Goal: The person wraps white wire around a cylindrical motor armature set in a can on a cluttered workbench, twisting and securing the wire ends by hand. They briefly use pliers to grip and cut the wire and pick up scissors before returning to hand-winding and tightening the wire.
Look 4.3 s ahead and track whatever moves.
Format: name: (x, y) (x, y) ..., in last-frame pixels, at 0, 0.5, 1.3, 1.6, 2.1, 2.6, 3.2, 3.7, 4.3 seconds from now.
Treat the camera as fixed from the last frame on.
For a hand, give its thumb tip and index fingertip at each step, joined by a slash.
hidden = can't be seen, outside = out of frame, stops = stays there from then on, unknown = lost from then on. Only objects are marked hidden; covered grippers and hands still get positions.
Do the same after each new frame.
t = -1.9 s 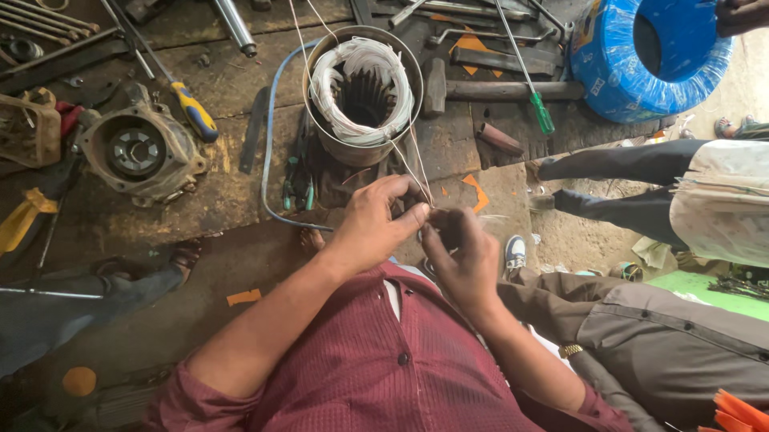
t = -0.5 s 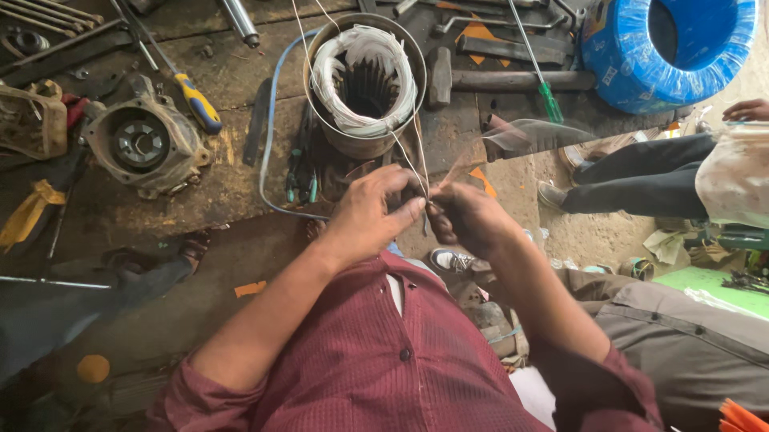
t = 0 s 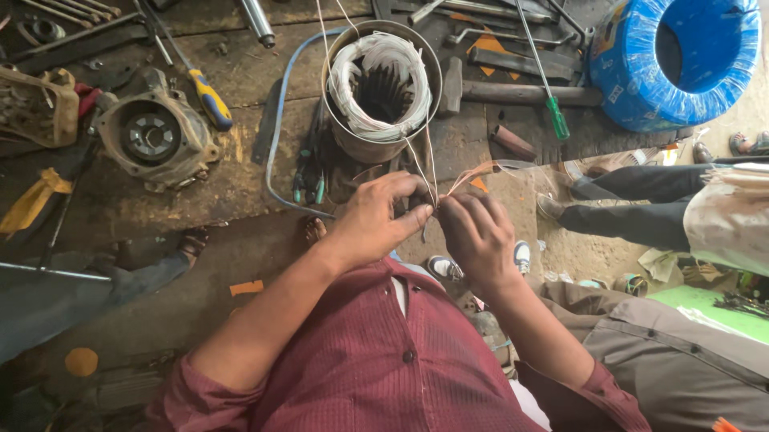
right hand: (444, 210)/(445, 199) (466, 216)/(468, 193) (442, 216)/(440, 219) (469, 211)/(472, 198) (449, 232)/(456, 222) (455, 216)/(443, 222) (454, 225)/(452, 228) (445, 218)/(447, 206) (463, 204)/(449, 223)

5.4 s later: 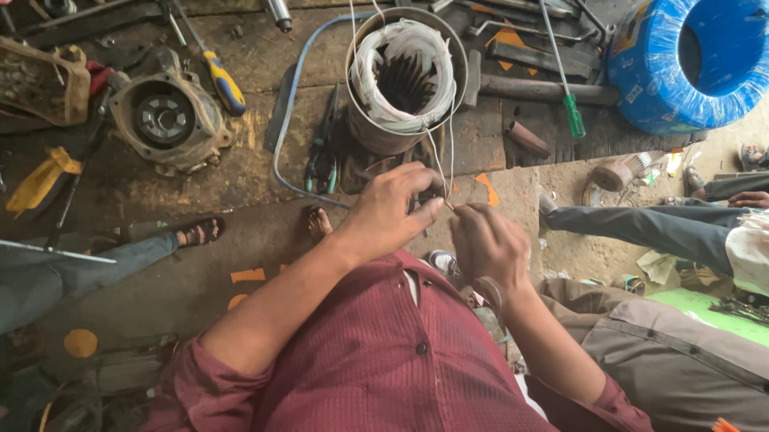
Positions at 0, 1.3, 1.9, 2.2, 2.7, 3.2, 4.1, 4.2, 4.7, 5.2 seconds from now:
yellow-handled pliers: (54, 170) (54, 170) (54, 170) (54, 170) (54, 170) (54, 170) (54, 170) (58, 142) (136, 167) (510, 219)
pair of white wires with copper ends: (446, 173) (440, 169) (443, 157) (444, 140) (436, 145) (436, 145) (465, 141) stops
left hand: (440, 206)/(439, 190) (435, 201)/(433, 183) (448, 192)/(443, 183) (458, 170)/(442, 164) (449, 177)/(437, 172) (444, 175)/(439, 159) (118, 122)/(69, 103) (96, 136)/(32, 108) (166, 179)/(124, 147) (422, 214)/(425, 205)
right hand: (455, 220)/(461, 210) (449, 208)/(450, 209) (453, 206)/(458, 199) (451, 196)/(449, 196) (455, 190)/(442, 204) (450, 188)/(454, 181) (537, 144)/(550, 136) (535, 150)/(547, 139) (382, 261)/(386, 218) (476, 254)/(464, 242)

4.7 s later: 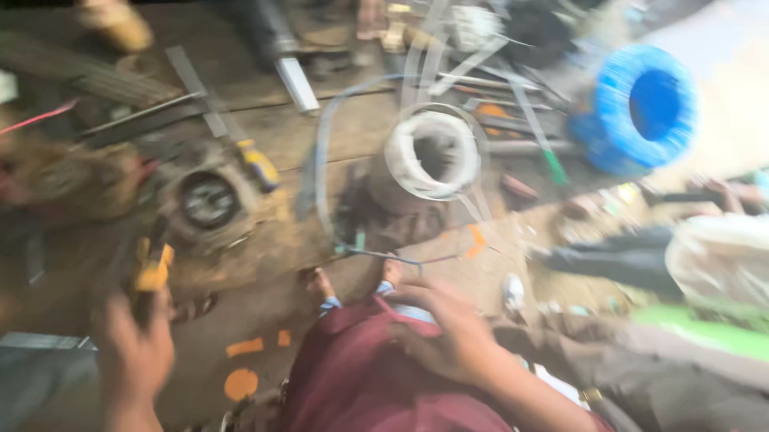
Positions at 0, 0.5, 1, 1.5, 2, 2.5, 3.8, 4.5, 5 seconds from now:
yellow-handled pliers: (151, 271) (511, 274) (535, 237) (457, 271) (430, 270) (422, 266) (448, 291) (460, 312) (456, 311)
pair of white wires with copper ends: (477, 214) (477, 214) (426, 236) (404, 248) (395, 250) (389, 245) (452, 225) stops
left hand: (175, 277)/(134, 251) (429, 280)/(429, 270) (453, 263)/(457, 265) (404, 283)/(400, 273) (393, 289)/(387, 280) (386, 289)/(379, 282) (251, 277)/(259, 267) (162, 160)/(140, 138) (181, 143)/(156, 121)
right hand: (395, 332)/(395, 288) (486, 312)/(472, 301) (511, 279)/(506, 265) (472, 300)/(454, 265) (453, 293)/(428, 267) (443, 282)/(422, 266) (441, 295)/(425, 267) (454, 327)/(464, 319) (446, 322)/(453, 305)

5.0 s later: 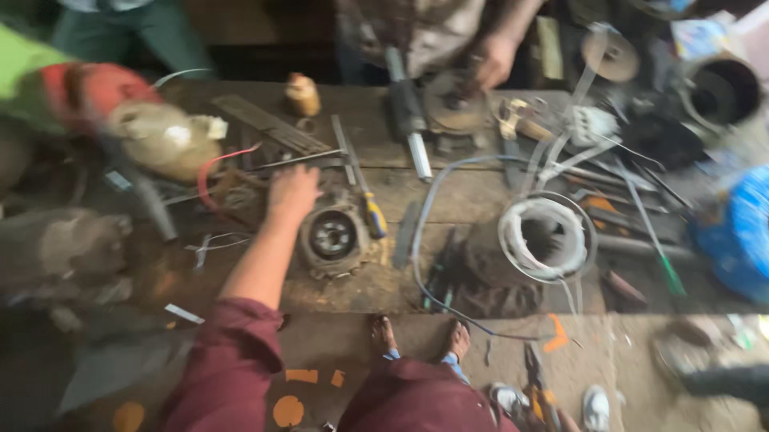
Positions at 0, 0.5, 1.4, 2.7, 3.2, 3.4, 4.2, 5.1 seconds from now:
yellow-handled pliers: (541, 396) hidden hidden (576, 398) (566, 369) (567, 366) (585, 363) (583, 383)
red-handled pliers: hidden (295, 170) (410, 319) (506, 359) (498, 357) (496, 356) stops
pair of white wires with copper ends: (573, 298) (573, 298) (573, 298) (573, 298) (544, 303) (537, 299) stops
left hand: (331, 184)/(318, 166) (272, 127)/(243, 110) (417, 342)/(415, 325) (500, 378)/(484, 356) (499, 374)/(474, 368) (496, 374)/(471, 368) (494, 369)/(475, 351) (493, 375)/(475, 352)

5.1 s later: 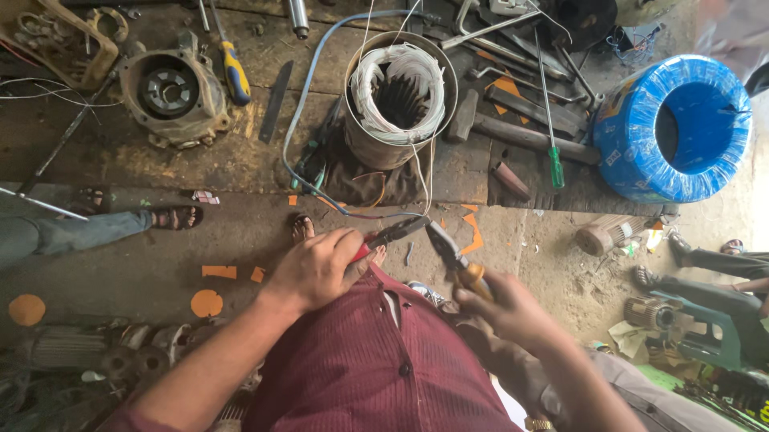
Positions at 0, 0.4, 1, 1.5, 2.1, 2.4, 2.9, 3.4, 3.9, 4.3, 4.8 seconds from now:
cylindrical motor stator with white windings: (396, 102) (396, 102) (396, 102) (396, 102) (431, 114) (410, 114) stops
yellow-handled pliers: (466, 274) (487, 249) (472, 163) (490, 171) stops
red-handled pliers: (377, 240) (353, 248) (248, 146) (258, 137) stops
pair of white wires with copper ends: (425, 186) (408, 180) stops
blue electrical cable: (303, 96) (303, 96) (303, 96) (303, 96) (303, 96) (294, 77) (273, 106) (216, 102) (198, 116) (380, 83) (380, 83)
left hand: (372, 262)/(358, 240) (347, 266)/(332, 246) (271, 153)/(241, 127) (353, 144)/(355, 99) (378, 112)/(435, 103) (386, 180)/(394, 157) (400, 232)/(412, 202) (368, 223)/(365, 196) (354, 209)/(348, 200) (205, 152)/(199, 134) (6, 39)/outside
right hand: (458, 296)/(450, 274) (485, 274)/(481, 248) (469, 184)/(466, 150) (485, 89)/(493, 47) (477, 133)/(481, 100) (485, 175)/(492, 150) (424, 189)/(415, 174) (421, 192)/(390, 178) (391, 195)/(365, 183) (408, 188)/(396, 169) (439, 222)/(434, 211)

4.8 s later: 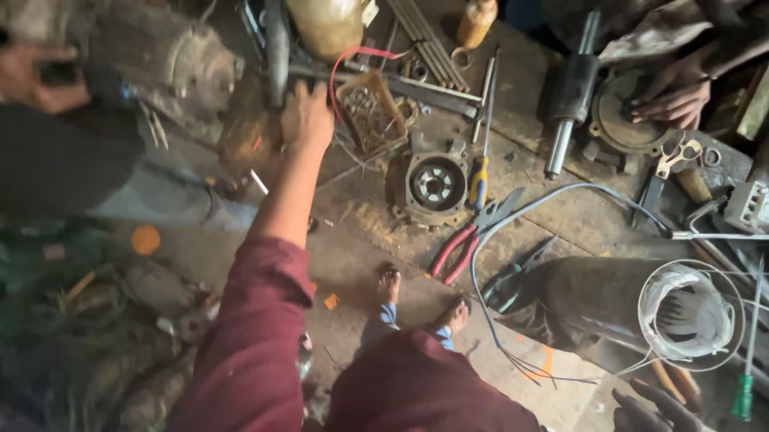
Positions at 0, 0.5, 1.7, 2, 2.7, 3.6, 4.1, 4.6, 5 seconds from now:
roll of black tape: hidden hidden (549, 377) (574, 387) (593, 399) (561, 424) (554, 419) outside (585, 394)
left hand: (333, 94)/(325, 76) (337, 86)/(333, 70) (515, 346)/(531, 336) (520, 366)/(541, 361) (537, 371)/(558, 367) (521, 393)/(537, 394) (595, 420)/(616, 424) outside/(632, 429) (535, 352)/(520, 335)
right hand: (616, 395)/(618, 384) (591, 410)/(595, 395) outside/(572, 420) (570, 425)/(591, 419) outside/(622, 427) outside/(588, 429) (593, 428)/(571, 392) outside/(604, 420) (596, 419)/(584, 404)

